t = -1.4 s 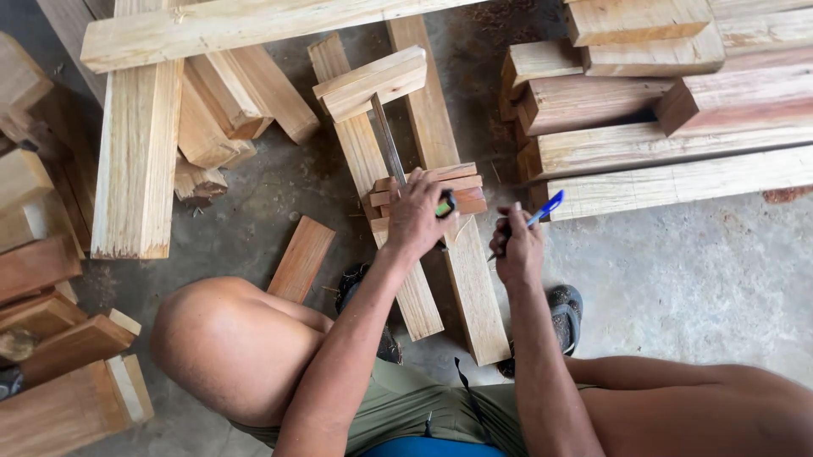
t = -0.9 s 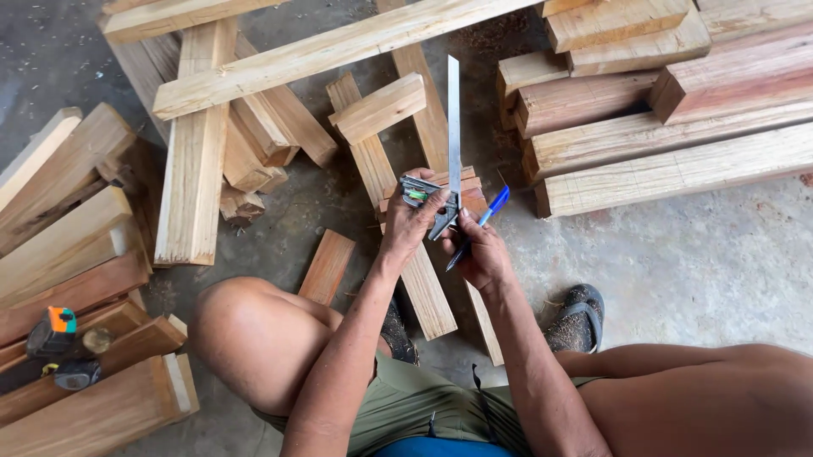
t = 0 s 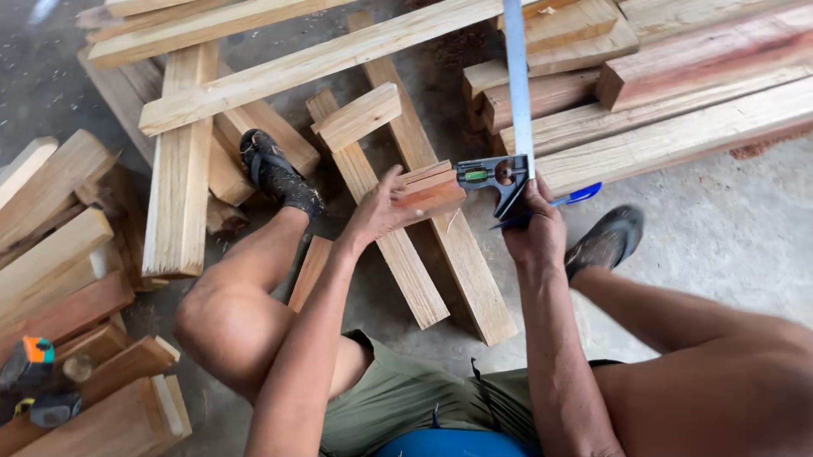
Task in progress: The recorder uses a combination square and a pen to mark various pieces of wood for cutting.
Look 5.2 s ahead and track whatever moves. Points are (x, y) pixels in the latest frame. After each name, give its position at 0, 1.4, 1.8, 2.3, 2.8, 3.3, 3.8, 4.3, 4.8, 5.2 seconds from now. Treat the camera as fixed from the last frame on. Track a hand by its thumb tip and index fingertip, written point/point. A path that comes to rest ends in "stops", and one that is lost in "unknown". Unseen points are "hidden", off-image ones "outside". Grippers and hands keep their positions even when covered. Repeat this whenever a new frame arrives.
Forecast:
metal combination square: (521, 152) (550, 201) (505, 214) (428, 219) (330, 207) (345, 204) (397, 221) (421, 215) stops
blue ballpoint pen: (556, 203) (589, 248) (542, 263) (473, 256) (429, 222) (457, 230) (444, 271) (451, 264) (448, 256) (448, 256)
short orange-brown wood block: (427, 198) (414, 226) (404, 222) (392, 204) (392, 204) (395, 211) (414, 207) stops
short reddish-brown wood block: (423, 173) (400, 256) (400, 256) (400, 256) (400, 256) (400, 256) (400, 256) hidden hidden hidden
left hand: (422, 216)/(397, 165) (379, 202)/(373, 183) (384, 235)/(371, 189) (394, 196)/(390, 189) (329, 184)/(332, 188) (342, 183)/(347, 188) (394, 212)/(400, 216) (413, 243)/(417, 208) (416, 238)/(421, 216) (416, 238)/(422, 217)
right hand: (531, 181)/(524, 159) (564, 228)/(558, 207) (517, 246)/(515, 232) (450, 248)/(444, 235) (401, 213)/(406, 213) (428, 234)/(426, 254) (425, 265)/(414, 255) (432, 254)/(427, 243) (433, 248)/(427, 237) (433, 247)/(426, 236)

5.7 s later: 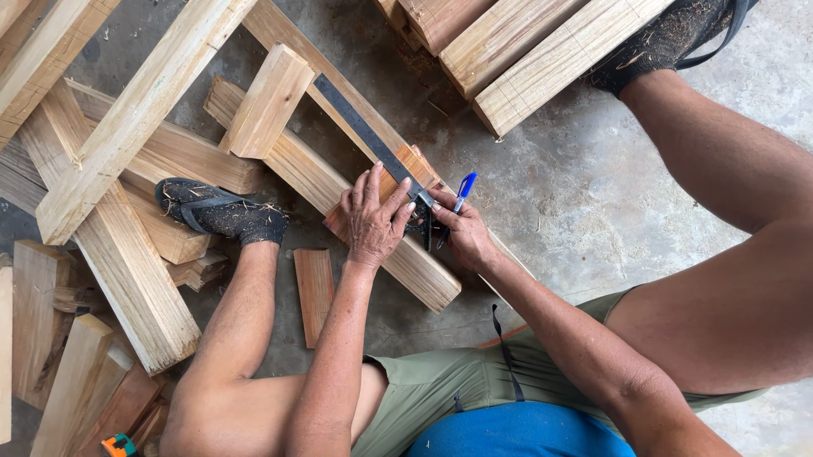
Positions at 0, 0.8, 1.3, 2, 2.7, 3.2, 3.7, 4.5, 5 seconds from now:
blue ballpoint pen: (457, 206) (487, 168) (421, 164) (440, 159) (449, 180) (452, 198) (454, 196) (453, 160) (441, 158)
short orange-brown wood block: (384, 188) (380, 191) (371, 200) (377, 192) (379, 193) (375, 197) (378, 196) (382, 193) (369, 194)
right hand: (435, 207)/(426, 194) (478, 159)/(464, 175) (402, 167)/(398, 156) (418, 170)/(415, 161) (441, 191)/(435, 195) (440, 201)/(430, 196) (443, 198)/(431, 190) (430, 160)/(430, 150) (421, 164)/(417, 153)

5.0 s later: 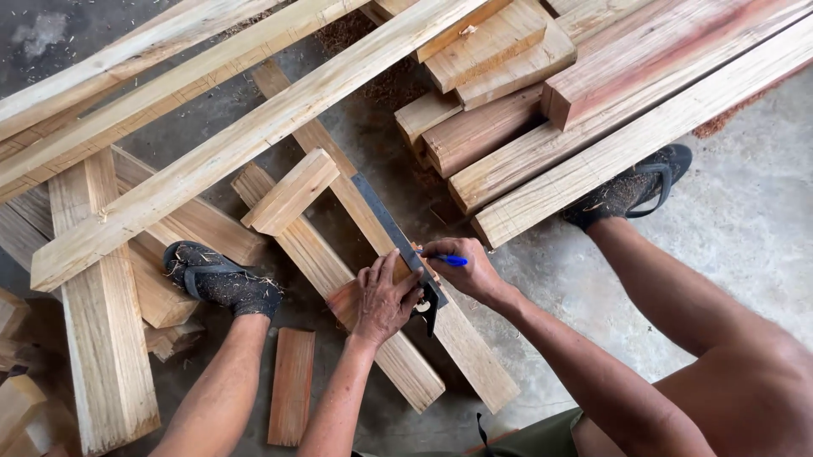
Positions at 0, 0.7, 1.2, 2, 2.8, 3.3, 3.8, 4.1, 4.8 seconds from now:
metal combination square: (412, 259) (408, 257) (408, 255) (414, 258) (324, 314) (363, 293) (379, 291) (382, 282) (375, 275)
blue ballpoint pen: (445, 259) (441, 257) (434, 243) (459, 283) (413, 268) (418, 253) (433, 299) (441, 296) (442, 300)
short orange-brown wood block: (377, 283) (375, 283) (376, 282) (386, 287) (387, 279) (395, 273) (393, 272) (403, 274) (403, 274)
left hand: (421, 290)/(422, 269) (421, 288)/(422, 267) (422, 286)/(422, 267) (426, 292)/(426, 272) (318, 301)/(330, 289) (353, 280)/(365, 273) (387, 291)/(366, 274) (437, 306)/(424, 256) (432, 293)/(421, 254)
right hand: (427, 262)/(423, 252) (427, 260)/(422, 250) (421, 248)/(418, 239) (451, 288)/(444, 290) (433, 292)/(418, 252) (431, 289)/(418, 241) (439, 313)/(426, 287) stops

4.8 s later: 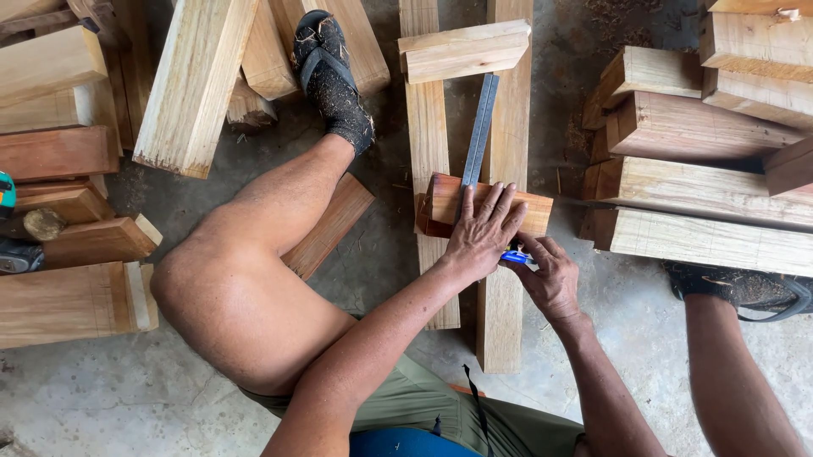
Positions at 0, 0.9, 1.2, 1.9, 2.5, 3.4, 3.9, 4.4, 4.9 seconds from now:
metal combination square: (469, 188) (466, 190) (467, 190) (468, 189) (473, 162) (475, 149) (475, 119) (466, 182) (461, 181)
blue ballpoint pen: (516, 258) (521, 255) (522, 254) (561, 222) (446, 182) (450, 159) (448, 153) (510, 241) (505, 241)
left hand: (500, 243)/(524, 203) (509, 249)/(524, 202) (508, 247)/(524, 202) (491, 239)/(523, 203) (495, 236)/(503, 222) (498, 241)/(509, 219) (500, 233)/(519, 202) (497, 233)/(518, 196) (500, 238)/(514, 196)
right hand: (505, 263)/(516, 232) (502, 263)/(514, 234) (503, 263)/(513, 233) (540, 239)/(544, 224) (441, 198)/(448, 187) (443, 174)/(452, 167) (446, 148)/(445, 149) (505, 262)/(513, 230) (500, 258)/(509, 230)

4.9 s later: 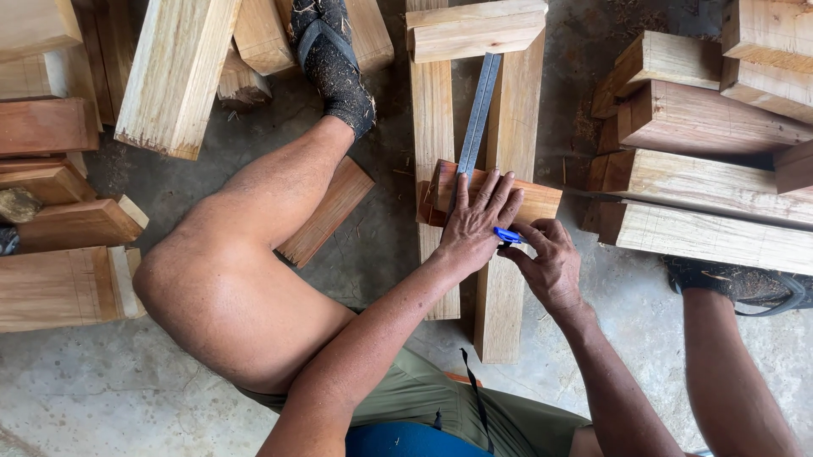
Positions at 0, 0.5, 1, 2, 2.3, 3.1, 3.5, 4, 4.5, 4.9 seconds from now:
metal combination square: (465, 171) (463, 171) (462, 173) (476, 124) (470, 133) (543, 258) (628, 293) (668, 320) (532, 245) (497, 208)
blue ballpoint pen: (508, 236) (506, 237) (547, 191) (452, 151) (439, 161) (539, 297) (620, 343) (662, 374) (544, 312) (500, 279)
short orange-brown wood block: (498, 197) (496, 196) (493, 197) (493, 196) (494, 194) (479, 203) (479, 203) (536, 193) (470, 207) (480, 206)
left hand: (502, 232)/(519, 189) (502, 235)/(519, 189) (491, 222)/(519, 189) (491, 229)/(506, 200) (488, 227)/(501, 203) (585, 301)/(578, 248) (525, 295)/(573, 226) (534, 242)/(602, 152) (440, 234)/(465, 170) (479, 250)/(506, 212)
right hand: (502, 253)/(513, 225) (500, 254)/(511, 226) (538, 189)/(528, 185) (443, 154)/(453, 151) (438, 166)/(448, 167) (542, 279)/(535, 269) (626, 320)/(612, 299) (658, 346)/(662, 316) (532, 289)/(530, 275) (488, 258)/(483, 245)

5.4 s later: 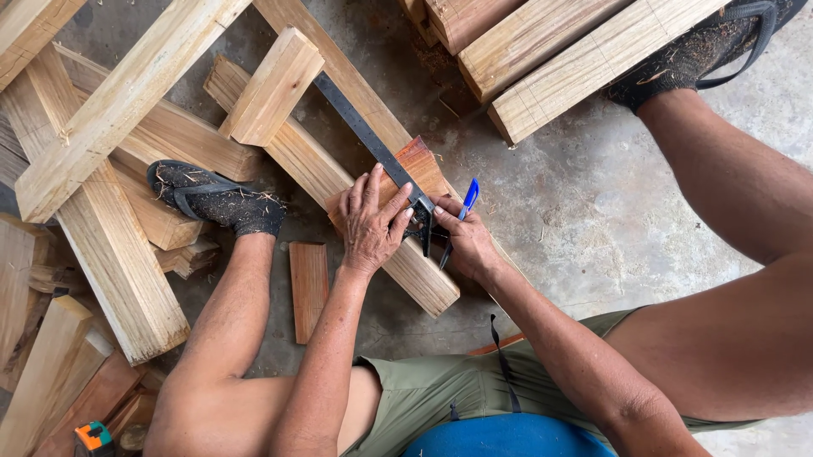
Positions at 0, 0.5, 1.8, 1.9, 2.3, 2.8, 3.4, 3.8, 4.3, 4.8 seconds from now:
blue ballpoint pen: (461, 218) (461, 218) (485, 189) (465, 199) (453, 205) (450, 198) (430, 170) (440, 180) (430, 168) (490, 167)
right hand: (437, 211)/(428, 201) (438, 210)/(425, 199) (459, 175)/(459, 187) (434, 197)/(440, 190) (428, 203)/(425, 191) (425, 198)/(425, 188) (403, 171)/(402, 161) (411, 181)/(409, 172) (402, 175)/(399, 164) (461, 170)/(457, 185)

